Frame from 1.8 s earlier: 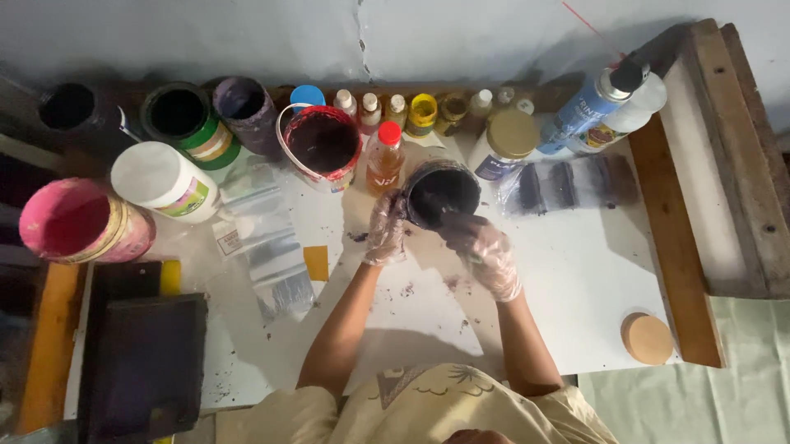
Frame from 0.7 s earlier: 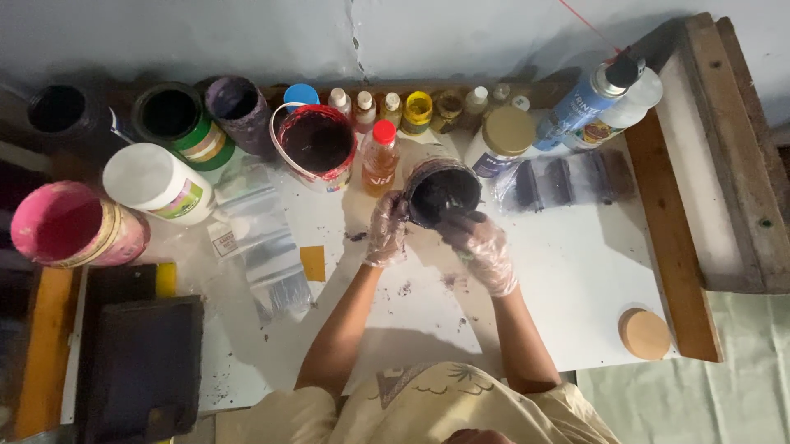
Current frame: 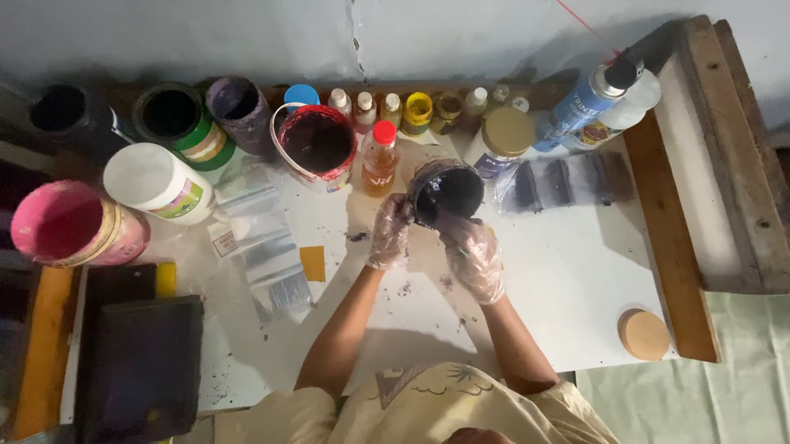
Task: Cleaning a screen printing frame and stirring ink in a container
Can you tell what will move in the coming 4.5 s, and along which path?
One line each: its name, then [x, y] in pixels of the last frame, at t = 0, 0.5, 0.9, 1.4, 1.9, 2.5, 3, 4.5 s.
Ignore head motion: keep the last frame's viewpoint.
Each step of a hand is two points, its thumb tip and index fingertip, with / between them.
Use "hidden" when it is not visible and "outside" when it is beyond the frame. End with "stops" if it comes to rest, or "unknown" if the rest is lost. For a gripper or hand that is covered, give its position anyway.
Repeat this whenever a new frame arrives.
ink-stained spatula with green handle: [444, 218] [463, 205] [466, 217] [468, 207] [474, 202] [472, 199] [466, 202] [442, 209]
right hand: [445, 233]/[441, 224] [462, 219]/[458, 210] [476, 218]/[454, 210] [467, 216]/[463, 208] [478, 211]/[477, 212] [475, 216]/[470, 210] [471, 224]/[461, 211] [435, 235]/[423, 223]

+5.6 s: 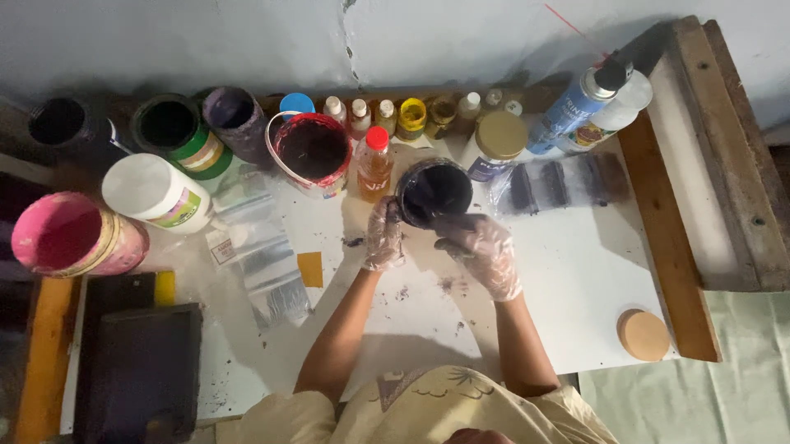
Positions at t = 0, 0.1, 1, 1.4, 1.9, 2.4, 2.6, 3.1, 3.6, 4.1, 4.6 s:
ink-stained spatula with green handle: [442, 218] [447, 215] [455, 212] [465, 209] [480, 215] [479, 214] [466, 225] [463, 216] [457, 212] [465, 211] [470, 197]
left hand: [399, 208]/[396, 197] [399, 210]/[398, 201] [400, 213]/[390, 199] [410, 216]/[406, 208] [406, 213]/[404, 206] [407, 213]/[408, 211] [407, 212]/[408, 215] [407, 210]/[408, 212] [405, 210]/[408, 214] [403, 209]/[405, 205] [395, 206]/[398, 199]
right hand: [435, 243]/[436, 235] [447, 237]/[449, 231] [446, 227]/[446, 223] [462, 233]/[458, 230] [480, 244]/[475, 234] [486, 241]/[486, 223] [481, 239]/[472, 237] [476, 237]/[467, 227] [458, 224]/[456, 217] [489, 204]/[480, 199] [490, 196]/[502, 198]

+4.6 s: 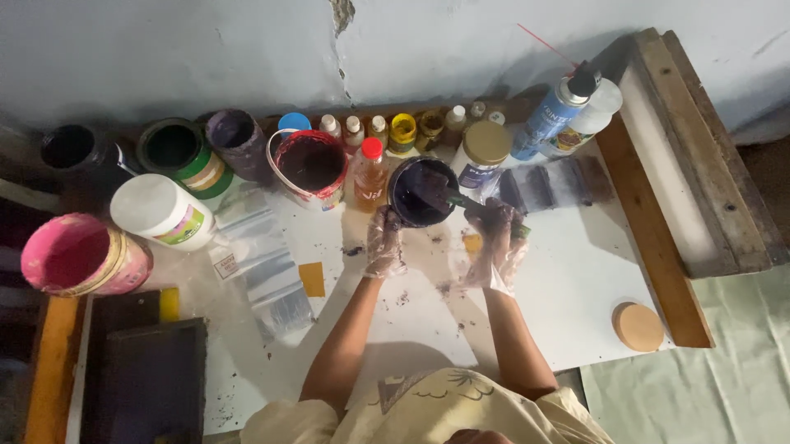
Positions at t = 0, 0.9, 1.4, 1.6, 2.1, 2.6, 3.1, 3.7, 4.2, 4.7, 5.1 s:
round container of dark purple ink: [423, 191] [422, 194] [430, 199] [428, 198] [427, 204] [421, 205] [426, 211] stops
ink-stained spatula with green handle: [463, 201] [445, 214] [429, 228] [432, 236] [428, 233] [453, 226] [456, 225] [460, 221] [460, 220] [455, 216] [452, 227]
right hand: [482, 198]/[493, 200] [460, 230]/[458, 231] [427, 245]/[423, 232] [435, 249]/[428, 241] [423, 258]/[419, 251] [474, 239]/[464, 230] [468, 229]/[460, 226] [471, 225]/[471, 221] [481, 233]/[489, 216] [453, 228]/[465, 212] [460, 233]/[457, 225]

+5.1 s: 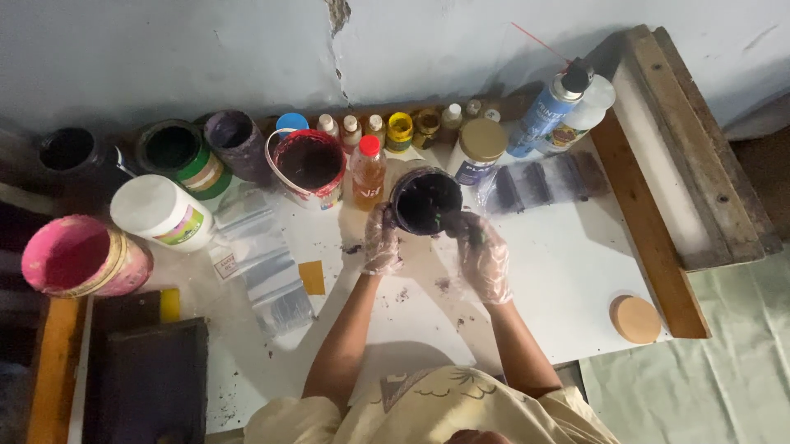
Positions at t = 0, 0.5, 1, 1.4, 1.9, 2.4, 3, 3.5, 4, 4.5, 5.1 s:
round container of dark purple ink: [427, 201] [427, 201] [427, 200] [427, 200] [428, 199] [425, 196] [419, 190] [418, 188] [421, 192] [422, 195] [428, 201]
ink-stained spatula with green handle: [451, 220] [444, 228] [442, 228] [443, 229] [461, 209] [457, 216] [468, 203] [456, 209] [440, 206] [436, 227] [435, 234]
right hand: [458, 225]/[456, 218] [458, 233]/[450, 227] [445, 241]/[441, 233] [450, 244]/[442, 233] [457, 223]/[457, 211] [473, 212]/[459, 211] [497, 206]/[495, 202] [481, 229]/[470, 224] [442, 227]/[434, 217] [445, 253]/[430, 242] [445, 246]/[427, 239]

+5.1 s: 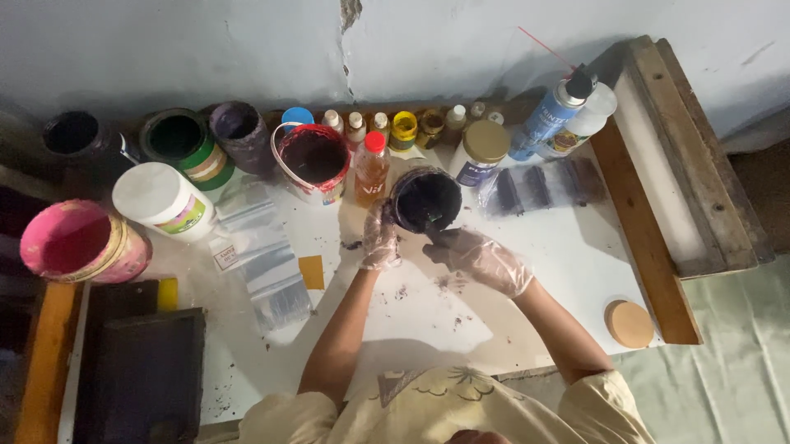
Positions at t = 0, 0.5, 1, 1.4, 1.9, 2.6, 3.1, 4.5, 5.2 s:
ink-stained spatula with green handle: [433, 232] [430, 235] [437, 231] [442, 228] [444, 227] [460, 217] [451, 213] [451, 204] [459, 217]
right hand: [442, 244]/[425, 237] [439, 259]/[418, 245] [444, 249]/[432, 233] [443, 273]/[427, 255] [437, 257]/[434, 238] [473, 216]/[459, 214] [471, 211]/[459, 208] [460, 224]/[455, 212] [475, 218]/[473, 203]

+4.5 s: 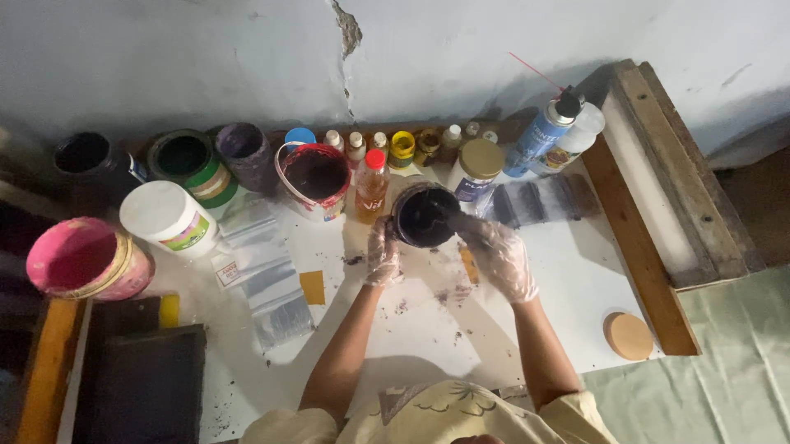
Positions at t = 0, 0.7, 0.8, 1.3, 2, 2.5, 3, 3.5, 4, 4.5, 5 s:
ink-stained spatula with green handle: [453, 217] [460, 231] [458, 235] [457, 224] [447, 231] [464, 214] [458, 213] [454, 219] [463, 210] [452, 221] [454, 223]
right hand: [462, 237]/[458, 225] [476, 232]/[474, 217] [469, 232]/[457, 229] [458, 231]/[457, 223] [450, 240]/[438, 232] [473, 207]/[465, 201] [459, 206]/[452, 203] [453, 218]/[446, 211] [454, 203]/[454, 201] [452, 230]/[451, 224] [447, 214]/[452, 218]

